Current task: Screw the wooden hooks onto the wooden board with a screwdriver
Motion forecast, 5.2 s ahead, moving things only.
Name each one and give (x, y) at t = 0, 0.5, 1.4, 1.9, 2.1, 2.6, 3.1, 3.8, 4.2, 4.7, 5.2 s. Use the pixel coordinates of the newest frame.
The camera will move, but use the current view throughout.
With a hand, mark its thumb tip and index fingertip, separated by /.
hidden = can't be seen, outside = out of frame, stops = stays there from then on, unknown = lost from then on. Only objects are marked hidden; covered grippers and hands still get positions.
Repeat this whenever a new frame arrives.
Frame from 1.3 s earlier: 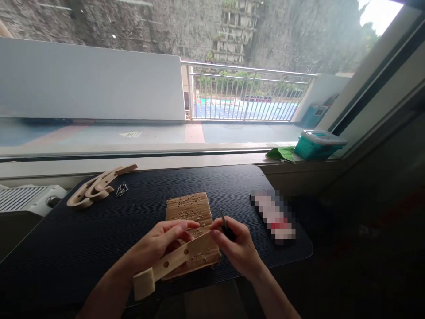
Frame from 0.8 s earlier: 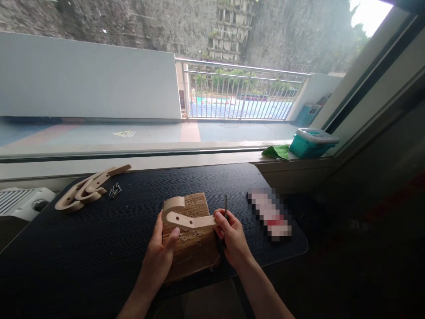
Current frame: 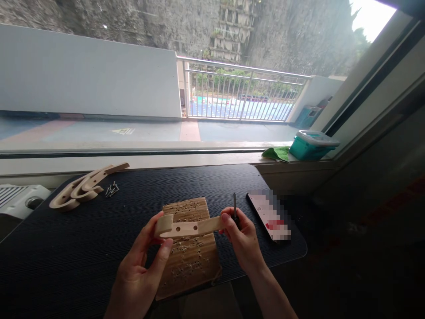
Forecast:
curved wooden hook: (190, 228) (186, 230) (189, 233) (182, 239) (181, 242) (190, 203) (196, 208) (193, 209) (172, 231) (182, 214) (218, 214)
black-handled screwdriver: (235, 214) (229, 215) (231, 219) (224, 223) (220, 224) (225, 188) (226, 195) (238, 218) (222, 215) (225, 211) (248, 218)
brown board with holes: (189, 245) (189, 245) (189, 245) (189, 245) (189, 245) (189, 245) (189, 245) (189, 245) (190, 230) (184, 233) (184, 233)
left hand: (169, 240)/(160, 215) (162, 235)/(155, 218) (166, 237)/(160, 221) (154, 249)/(151, 231) (151, 253)/(149, 237) (167, 203)/(165, 190) (175, 213)/(174, 204) (171, 213)/(171, 205) (163, 249)/(156, 254) (163, 194)/(170, 185) (157, 219)/(157, 205)
right hand: (225, 214)/(222, 216) (220, 221)/(216, 216) (224, 222)/(218, 217) (213, 233)/(212, 222) (209, 240)/(208, 224) (215, 191)/(213, 185) (218, 198)/(216, 196) (220, 226)/(223, 211) (217, 216)/(210, 216) (214, 218)/(210, 204) (237, 218)/(238, 217)

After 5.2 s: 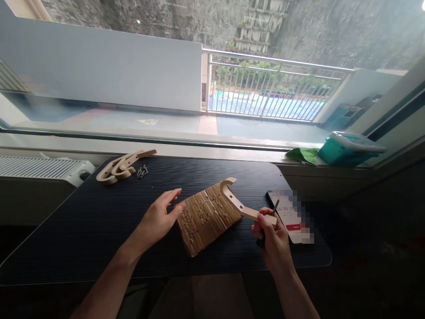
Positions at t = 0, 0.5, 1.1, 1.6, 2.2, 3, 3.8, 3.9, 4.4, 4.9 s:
curved wooden hook: (240, 206) (224, 170) (244, 199) (208, 207) (205, 200) (200, 213) (200, 210) (201, 206) (202, 212) (202, 213)
black-handled screwdriver: (272, 215) (248, 171) (273, 199) (236, 196) (230, 184) (224, 198) (221, 193) (224, 189) (224, 195) (224, 195)
brown board with holes: (207, 218) (208, 216) (195, 233) (197, 241) stops
left hand: (184, 202)/(182, 190) (186, 248)/(193, 226) (184, 235)/(173, 211) (167, 222)/(164, 203) (180, 200)/(183, 186) (173, 214)/(179, 199) (175, 208)/(179, 197) (175, 206)/(180, 194) (176, 214)/(181, 201) (176, 213)/(181, 199)
right hand: (260, 213)/(260, 212) (237, 171)/(240, 172) (262, 202)/(264, 200) (225, 204)/(227, 202) (221, 191)/(222, 192) (216, 208)/(217, 210) (214, 202)/(215, 203) (215, 198)/(216, 198) (217, 204)/(218, 205) (217, 203)/(218, 206)

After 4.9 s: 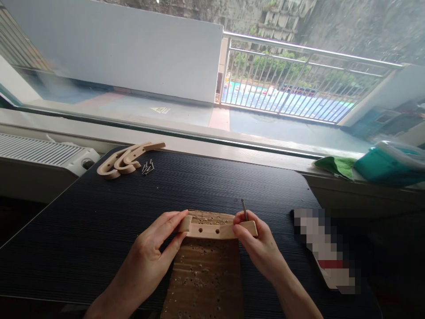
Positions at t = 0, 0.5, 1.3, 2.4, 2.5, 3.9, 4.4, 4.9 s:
black-handled screwdriver: (246, 214) (254, 216) (270, 219) (282, 206) (282, 206) (238, 224) (239, 217) (210, 223)
left hand: (184, 233)/(191, 215) (186, 234)/(188, 208) (148, 163)/(148, 165) unknown
right hand: (235, 225)/(236, 227) (240, 227)/(236, 216) (260, 227)/(251, 220) (272, 212)/(262, 208) (272, 212)/(262, 209) (221, 233)/(215, 229) (225, 228)/(220, 222) (212, 232)/(209, 238)

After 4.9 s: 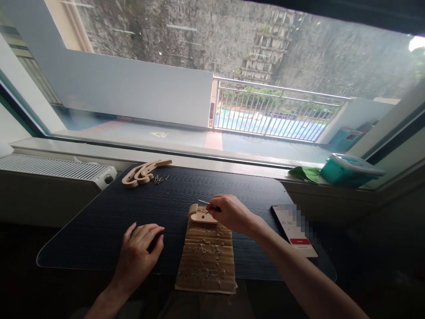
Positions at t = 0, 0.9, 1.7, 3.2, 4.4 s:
black-handled screwdriver: (210, 205) (196, 215) (219, 210) (211, 212) (208, 205)
left hand: (162, 236)/(165, 230) (190, 221)/(182, 197) (192, 219)/(196, 196) (204, 215)/(206, 217) (204, 215)/(199, 223)
right hand: (212, 209)/(210, 215) (203, 217)/(205, 222) (221, 212)/(213, 212) (219, 211)/(217, 217) (212, 202)/(211, 207)

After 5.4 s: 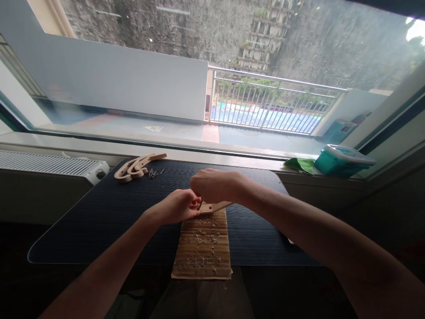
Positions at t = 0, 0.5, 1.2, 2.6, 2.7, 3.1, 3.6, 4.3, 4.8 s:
right hand: (206, 197)/(203, 201) (203, 196)/(200, 200) (202, 196)/(201, 201) (201, 193)/(201, 192) (204, 194)/(200, 193) (204, 197)/(202, 192) (199, 194)/(199, 190) (201, 192)/(200, 195) (200, 192)/(202, 193)

